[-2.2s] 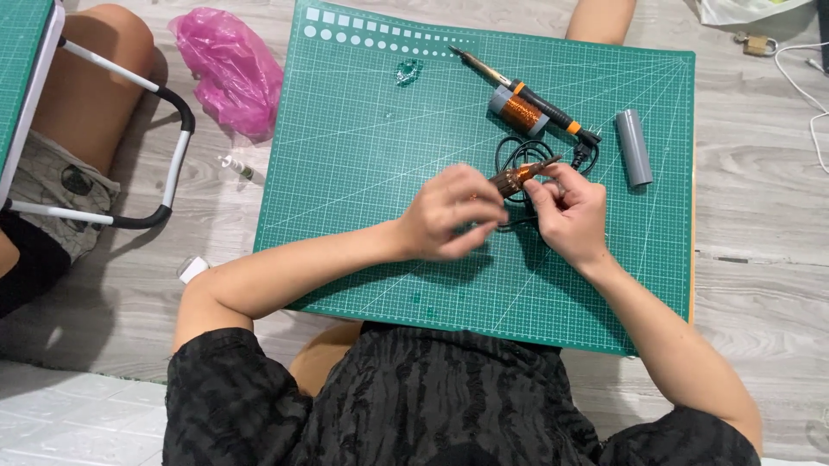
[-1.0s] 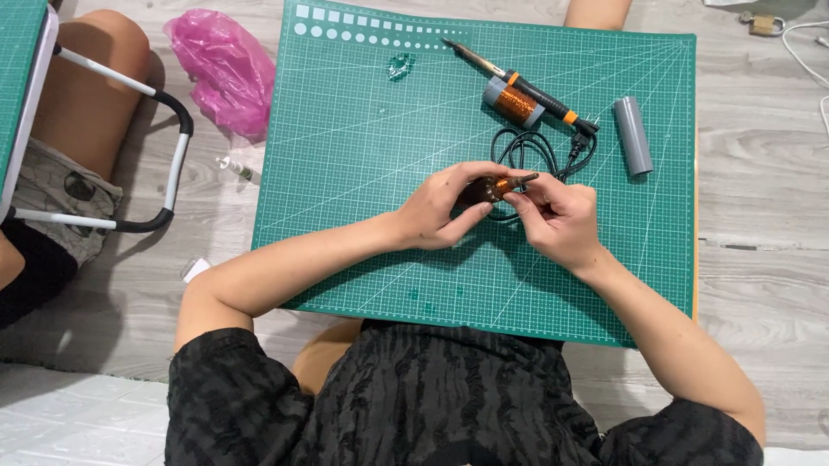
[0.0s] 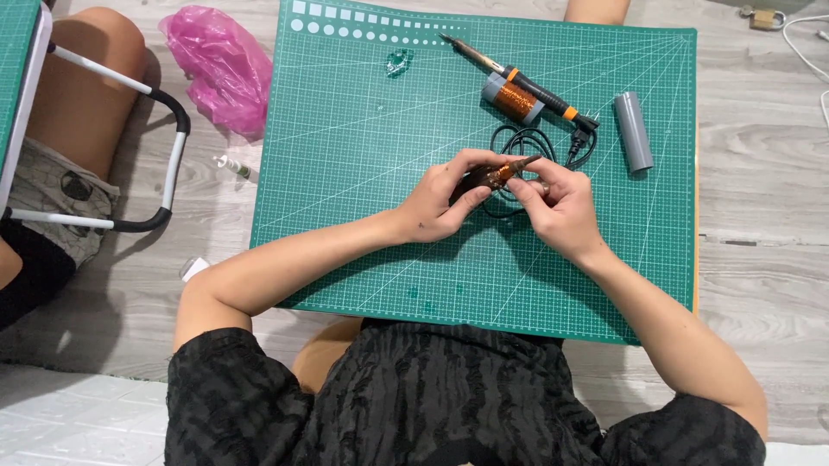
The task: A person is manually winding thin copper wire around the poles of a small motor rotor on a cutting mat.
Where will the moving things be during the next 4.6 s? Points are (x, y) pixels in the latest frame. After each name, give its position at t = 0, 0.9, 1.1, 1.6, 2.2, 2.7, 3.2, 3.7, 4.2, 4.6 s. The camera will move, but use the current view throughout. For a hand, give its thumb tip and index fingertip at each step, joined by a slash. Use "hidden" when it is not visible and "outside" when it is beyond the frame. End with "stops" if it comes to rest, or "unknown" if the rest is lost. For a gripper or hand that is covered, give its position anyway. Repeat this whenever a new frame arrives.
right hand: (513, 180)/(500, 161) (526, 173)/(512, 151) (530, 169)/(517, 152) (519, 169)/(505, 156) (519, 170)/(510, 160) (520, 171)/(511, 159) (522, 169)/(513, 157) (523, 175)/(506, 145) (520, 177)/(503, 149) (522, 174)/(505, 154)

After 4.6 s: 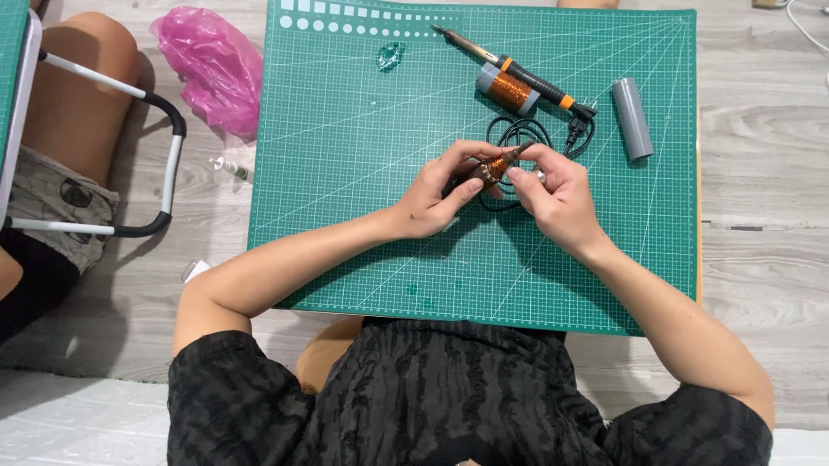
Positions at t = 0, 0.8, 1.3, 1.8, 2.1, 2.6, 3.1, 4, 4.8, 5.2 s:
left hand: (480, 178)/(503, 149) (488, 182)/(504, 150) (482, 175)/(499, 145) (481, 175)/(499, 144) (482, 173)/(500, 144) (481, 173)/(497, 144) (481, 173)/(496, 149) (482, 176)/(505, 150) (491, 190)/(509, 161) (482, 187)/(507, 168)

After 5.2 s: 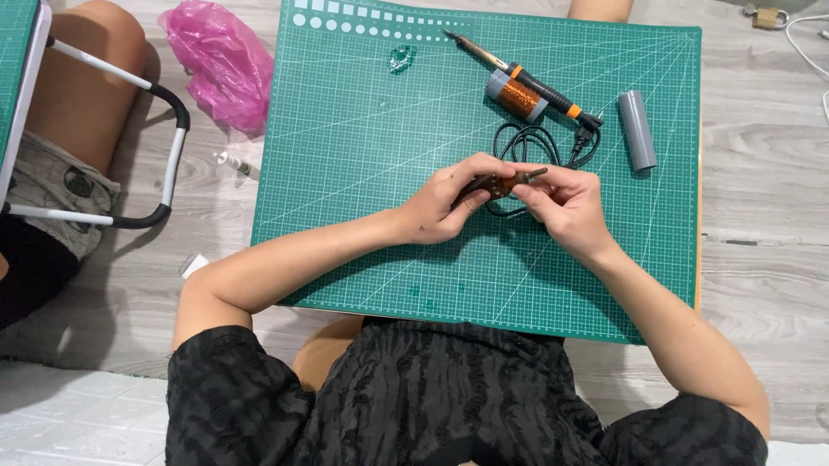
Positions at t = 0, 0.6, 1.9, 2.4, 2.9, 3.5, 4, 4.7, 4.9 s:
small dark motor rotor with copper winding: (499, 185) (495, 193) (497, 191) (492, 191) (490, 195) (492, 181) (486, 171) (476, 157) (475, 152)
left hand: (489, 188)/(515, 170) (500, 201)/(516, 177) (493, 199)/(513, 177) (500, 203)/(511, 175) (503, 206)/(509, 180) (493, 191)/(507, 166) (493, 182)/(502, 155) (488, 166)/(491, 131) (482, 161)/(489, 126)
right hand: (518, 187)/(509, 166) (514, 192)/(507, 171) (520, 179)/(508, 169) (521, 182)/(508, 168) (515, 188)/(504, 177) (515, 180)/(509, 158) (521, 171)/(508, 151) (501, 195)/(482, 194) (508, 186)/(490, 186)

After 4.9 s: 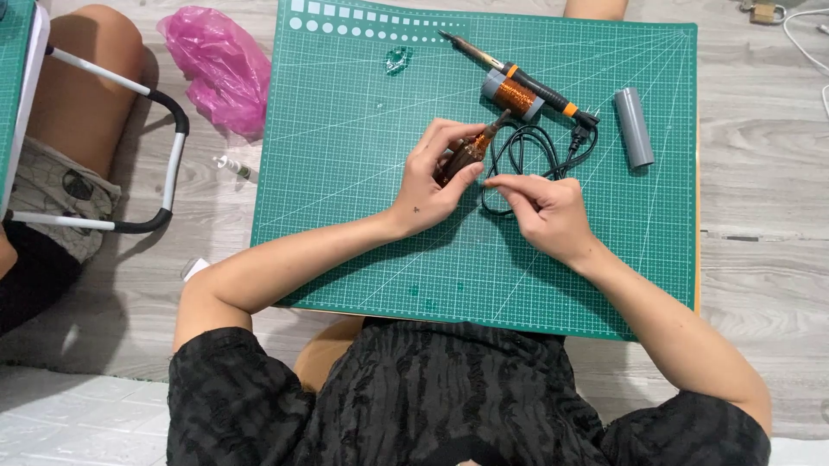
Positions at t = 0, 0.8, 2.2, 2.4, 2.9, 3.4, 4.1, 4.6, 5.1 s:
small dark motor rotor with copper winding: (471, 150) (472, 150) (473, 147) (481, 160) (504, 218) (501, 201) (495, 186) (486, 175) (492, 191)
left hand: (479, 159)/(485, 124) (478, 157)/(484, 126) (478, 155)/(483, 124) (485, 170)/(494, 138) (501, 224)/(523, 214) (494, 200)/(513, 186) (491, 187)/(510, 175) (490, 180)/(503, 160) (492, 196)/(511, 179)
right hand: (505, 185)/(487, 185) (519, 178)/(503, 181) (535, 163)/(514, 162) (536, 161)/(518, 159) (526, 176)/(519, 173) (519, 181)/(513, 185) stops

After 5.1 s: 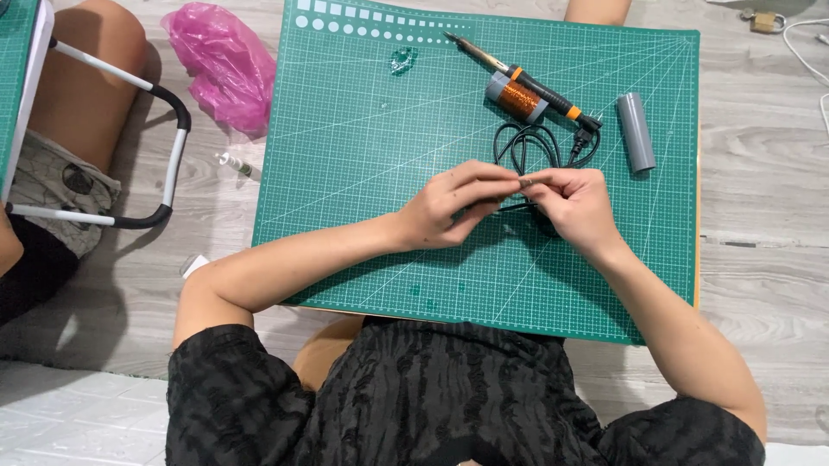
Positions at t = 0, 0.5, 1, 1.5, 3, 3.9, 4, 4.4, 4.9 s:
small dark motor rotor with copper winding: (495, 194) (502, 212) (502, 214) (500, 195) (505, 219) (499, 213) (499, 212) (501, 195) (484, 164)
left hand: (495, 199)/(515, 183) (501, 219)/(518, 205) (501, 223)/(521, 199) (497, 200)/(516, 194) (502, 229)/(527, 179) (498, 224)/(530, 186) (498, 222)/(529, 187) (497, 203)/(523, 169) (484, 172)/(496, 142)
right hand: (523, 182)/(513, 184) (530, 184)/(529, 188) (521, 196)/(527, 203) (526, 190)/(524, 194) (526, 198)/(553, 197) (522, 203)/(556, 201) (525, 200)/(556, 203) (562, 179)/(566, 195) (510, 200)/(499, 202)

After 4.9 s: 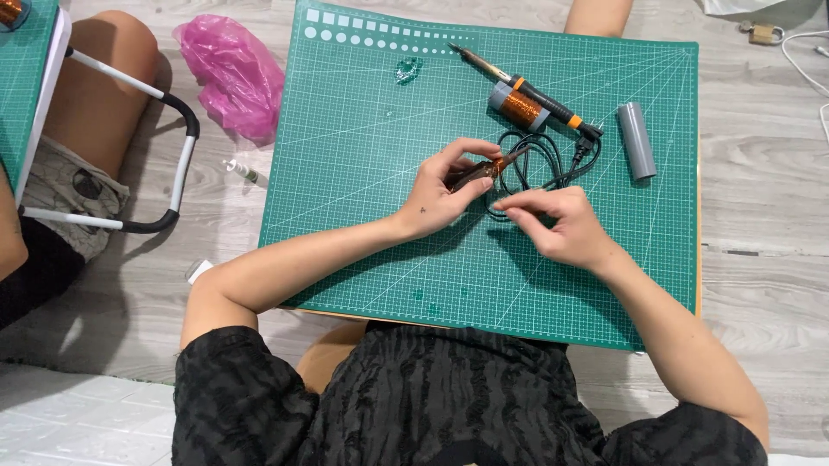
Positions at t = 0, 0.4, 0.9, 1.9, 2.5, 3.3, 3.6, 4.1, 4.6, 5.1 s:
small dark motor rotor with copper winding: (486, 171) (484, 167) (497, 193) (504, 224) (490, 184) (501, 201) (503, 207) (506, 196) stops
left hand: (486, 179)/(498, 150) (487, 174)/(494, 148) (500, 201)/(510, 184) (502, 236)/(532, 193) (497, 194)/(508, 156) (495, 200)/(509, 146) (496, 204)/(515, 147) (500, 197)/(510, 166) (494, 188)/(519, 170) (503, 206)/(524, 186)
right hand: (512, 206)/(501, 207) (523, 194)/(514, 197) (528, 187)/(521, 188) (527, 207)/(536, 206) (519, 191)/(516, 192) (524, 204)/(511, 168) (519, 205)/(505, 196) (523, 198)/(512, 187) stops

